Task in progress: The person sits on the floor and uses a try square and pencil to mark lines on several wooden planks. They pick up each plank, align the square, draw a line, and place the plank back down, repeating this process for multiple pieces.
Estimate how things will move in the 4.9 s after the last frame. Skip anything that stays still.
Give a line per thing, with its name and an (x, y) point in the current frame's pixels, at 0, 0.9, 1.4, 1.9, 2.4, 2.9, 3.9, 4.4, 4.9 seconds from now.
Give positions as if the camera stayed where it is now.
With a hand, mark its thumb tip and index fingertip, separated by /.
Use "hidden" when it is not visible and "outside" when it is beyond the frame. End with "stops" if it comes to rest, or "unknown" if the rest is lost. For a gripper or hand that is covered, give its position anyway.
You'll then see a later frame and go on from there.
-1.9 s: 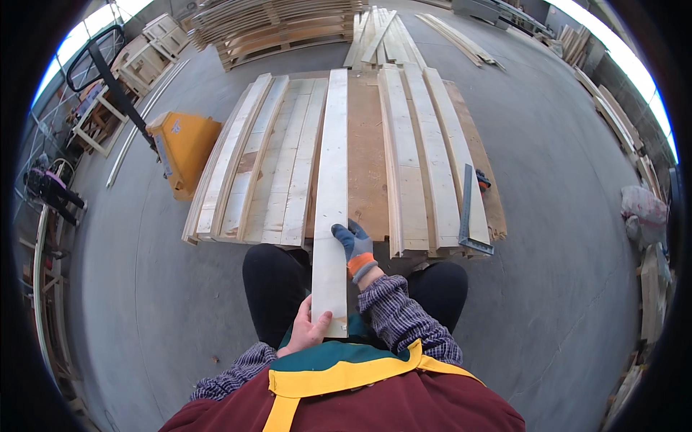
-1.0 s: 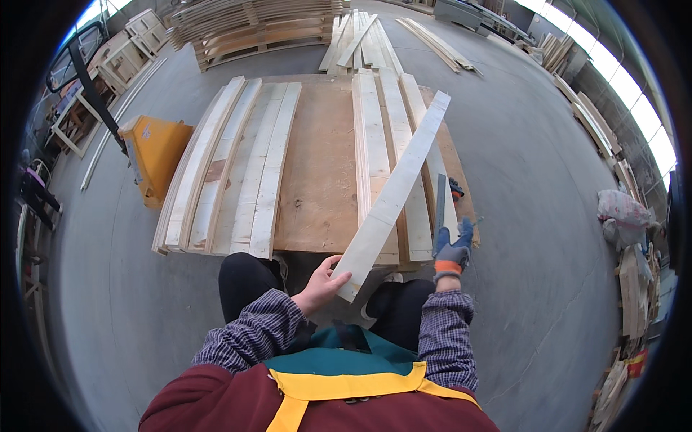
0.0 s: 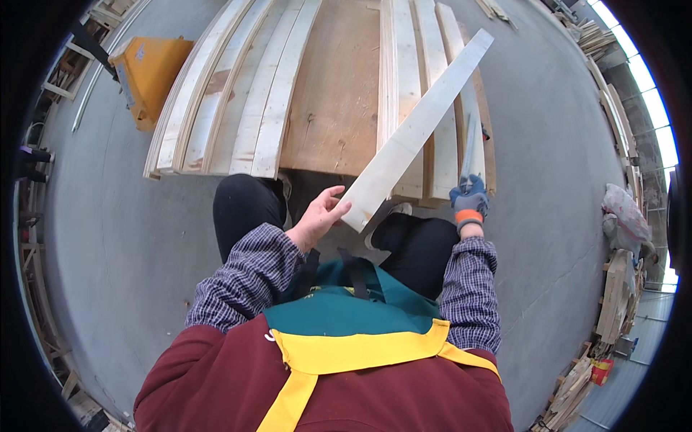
long pale wooden plank: (417, 130) (407, 128) (410, 124) (428, 108) (422, 107) (397, 97) (388, 110) (397, 97) (397, 99)
metal try square: (471, 157) (402, 134) (347, 148) (342, 151) (439, 151) (489, 187) (487, 181) (483, 179) (482, 178)
left hand: (350, 203)/(344, 190) (324, 182)/(318, 172) (331, 182)/(329, 176) (338, 182)/(331, 172) (337, 197)/(330, 166) (305, 177)/(337, 182) (313, 177)/(329, 179) (303, 176)/(320, 180) (297, 176)/(321, 181)
right hand: (455, 188)/(471, 177) (407, 193)/(413, 167) (360, 204)/(352, 190) (358, 209)/(349, 196) (450, 211)/(464, 198) (483, 227)/(492, 215) stops

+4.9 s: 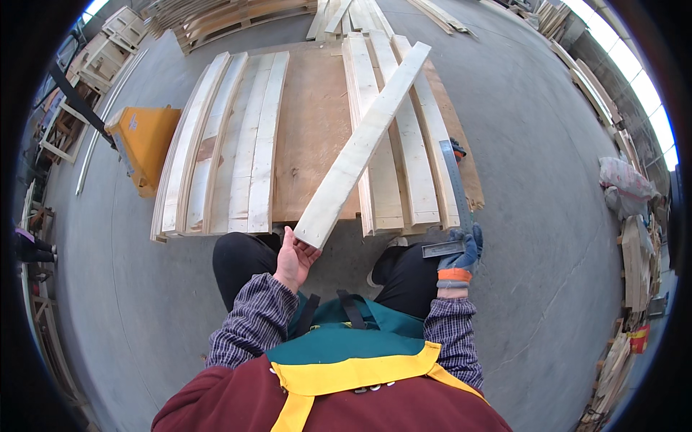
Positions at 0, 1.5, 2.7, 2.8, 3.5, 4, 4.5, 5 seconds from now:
long pale wooden plank: (363, 140) (354, 157) (353, 160) (353, 160) (353, 161) (350, 161) stops
metal try square: (458, 194) (301, 214) (287, 221) stops
green pencil: hidden hidden hidden hidden hidden hidden (357, 236) (338, 235)
left hand: (286, 227)/(309, 228) (313, 230)/(314, 231) (316, 245)/(304, 231) (316, 245)/(304, 231) (316, 245)/(306, 232) (314, 238)/(306, 231) stops
right hand: (468, 236)/(477, 226) (362, 245)/(367, 237) (333, 238)/(334, 237) (333, 238)/(333, 236) (333, 238)/(333, 235) (334, 237)/(333, 236) (368, 239)/(367, 225) (342, 234)/(339, 226)

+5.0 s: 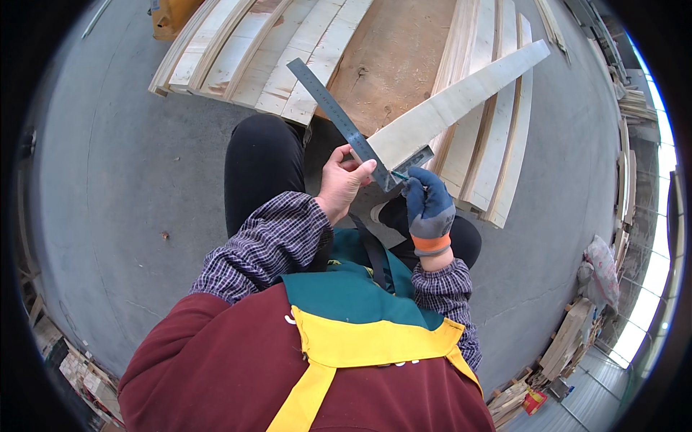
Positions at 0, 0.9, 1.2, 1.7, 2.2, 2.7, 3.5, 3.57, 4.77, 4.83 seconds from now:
long pale wooden plank: (450, 104) (453, 103) (454, 102) (452, 103) (449, 105) (449, 104) (471, 92) (470, 92) (463, 120) (463, 121)
metal try square: (345, 125) (346, 125) (347, 125) (347, 125) (347, 128) (347, 128) (356, 134) (364, 129) (364, 136) (360, 137)
green pencil: (409, 179) (392, 133) (386, 118) (395, 145) (412, 176) (409, 172) hidden hidden hidden hidden
left hand: (373, 162)/(362, 151) (376, 163)/(363, 151) (376, 165)/(364, 151) (376, 164)/(364, 151) (374, 163)/(363, 151) (372, 161)/(361, 149) (357, 151)/(356, 147) (356, 149)/(358, 147) (362, 169)/(355, 147) (364, 171)/(355, 148)
right hand: (415, 181)/(415, 171) (366, 122)/(373, 121) (384, 113)/(379, 106) (388, 146)/(383, 137) (407, 176)/(399, 167) (401, 168)/(396, 161) (401, 161)/(405, 155) (412, 163)/(415, 156) (408, 186)/(412, 174) (405, 182)/(408, 172)

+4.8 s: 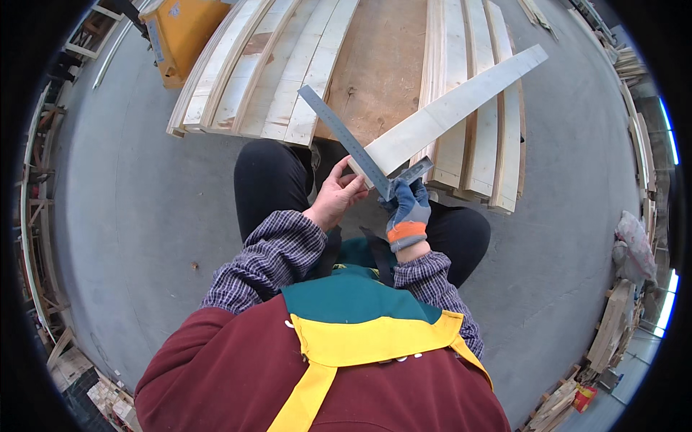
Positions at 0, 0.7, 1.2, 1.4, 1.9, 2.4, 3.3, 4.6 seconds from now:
long pale wooden plank: (446, 111) (450, 111) (460, 103) (461, 101) (448, 112) stops
green pencil: hidden hidden hidden hidden hidden hidden (414, 183) (385, 156)
left hand: (361, 176)/(353, 158) (362, 178)/(355, 160) (361, 177)/(354, 160) (362, 177)/(354, 160) (367, 181)/(357, 159) (368, 178)/(359, 162) (374, 176)/(362, 163) (375, 178)/(365, 164)
right hand: (401, 180)/(405, 171) (394, 177)/(395, 173) (389, 178)/(392, 174) (388, 178)/(391, 174) (393, 177)/(396, 175) (394, 177)/(397, 175) (409, 177)/(404, 171) (373, 152)/(371, 147)

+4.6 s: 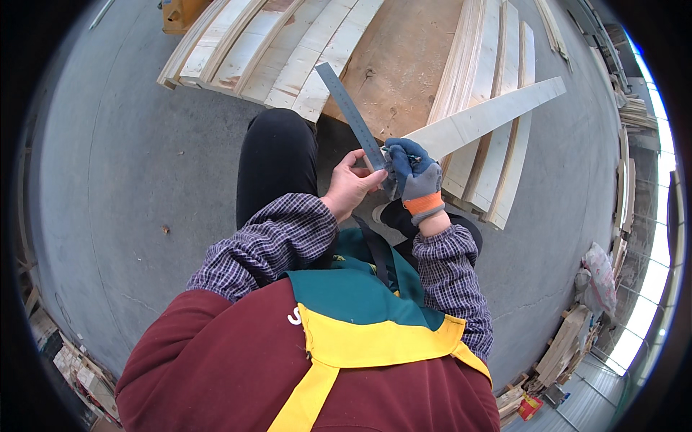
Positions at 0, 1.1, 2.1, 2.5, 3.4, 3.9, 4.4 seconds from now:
long pale wooden plank: (469, 124) (466, 126) (479, 118) (505, 149) (505, 149) (509, 118) (460, 120)
metal try square: (360, 130) (361, 133) (370, 143) (514, 175) (501, 192) (515, 198) (529, 192)
green pencil: (403, 156) (405, 160) hidden hidden (487, 182) (501, 185) hidden
left hand: (384, 172)/(373, 155) (382, 171)/(370, 153) (363, 162)/(352, 149) (475, 320)/(470, 328) outside (399, 156)/(416, 106) (209, 191)/(247, 131)
right hand: (392, 149)/(390, 142) (394, 159)/(393, 153) (405, 170)/(410, 162) (507, 208)/(509, 209) (461, 183)/(471, 177) (473, 177)/(489, 171) (476, 133)/(501, 102)

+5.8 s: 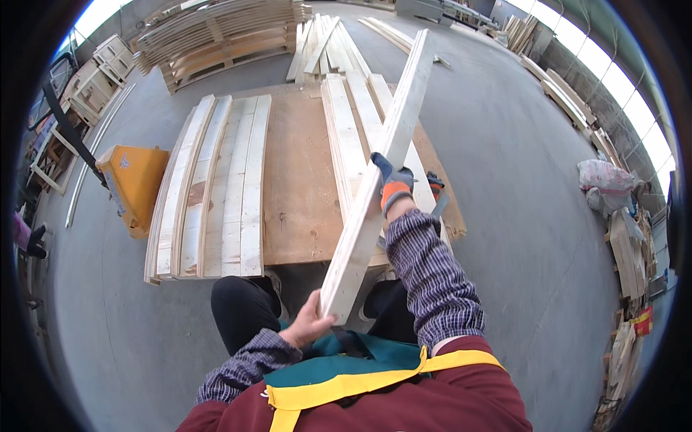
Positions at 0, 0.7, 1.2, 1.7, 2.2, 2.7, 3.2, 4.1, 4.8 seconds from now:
long pale wooden plank: (381, 175) (354, 201) (344, 206) (338, 203) stops
metal try square: (439, 207) (439, 207) (424, 236) (414, 230) (262, 256) (272, 263) (268, 260) stops
green pencil: hidden hidden (455, 240) (412, 253) (338, 271) hidden hidden hidden (342, 269)
left hand: (337, 318)/(330, 290) (318, 279)/(324, 275) (300, 278)/(307, 274) (293, 273)/(298, 266) (306, 264)/(308, 269) (289, 268)/(292, 273) (309, 280)/(298, 265) (309, 275)/(302, 269) (311, 272)/(303, 270)
right hand: (376, 159)/(389, 168) (424, 247)/(449, 241) (419, 244)/(442, 238) (428, 241)/(440, 225) (324, 287)/(308, 275) (337, 282)/(334, 281) (329, 271)/(328, 273) (330, 272)/(329, 273) (335, 266)/(331, 263)

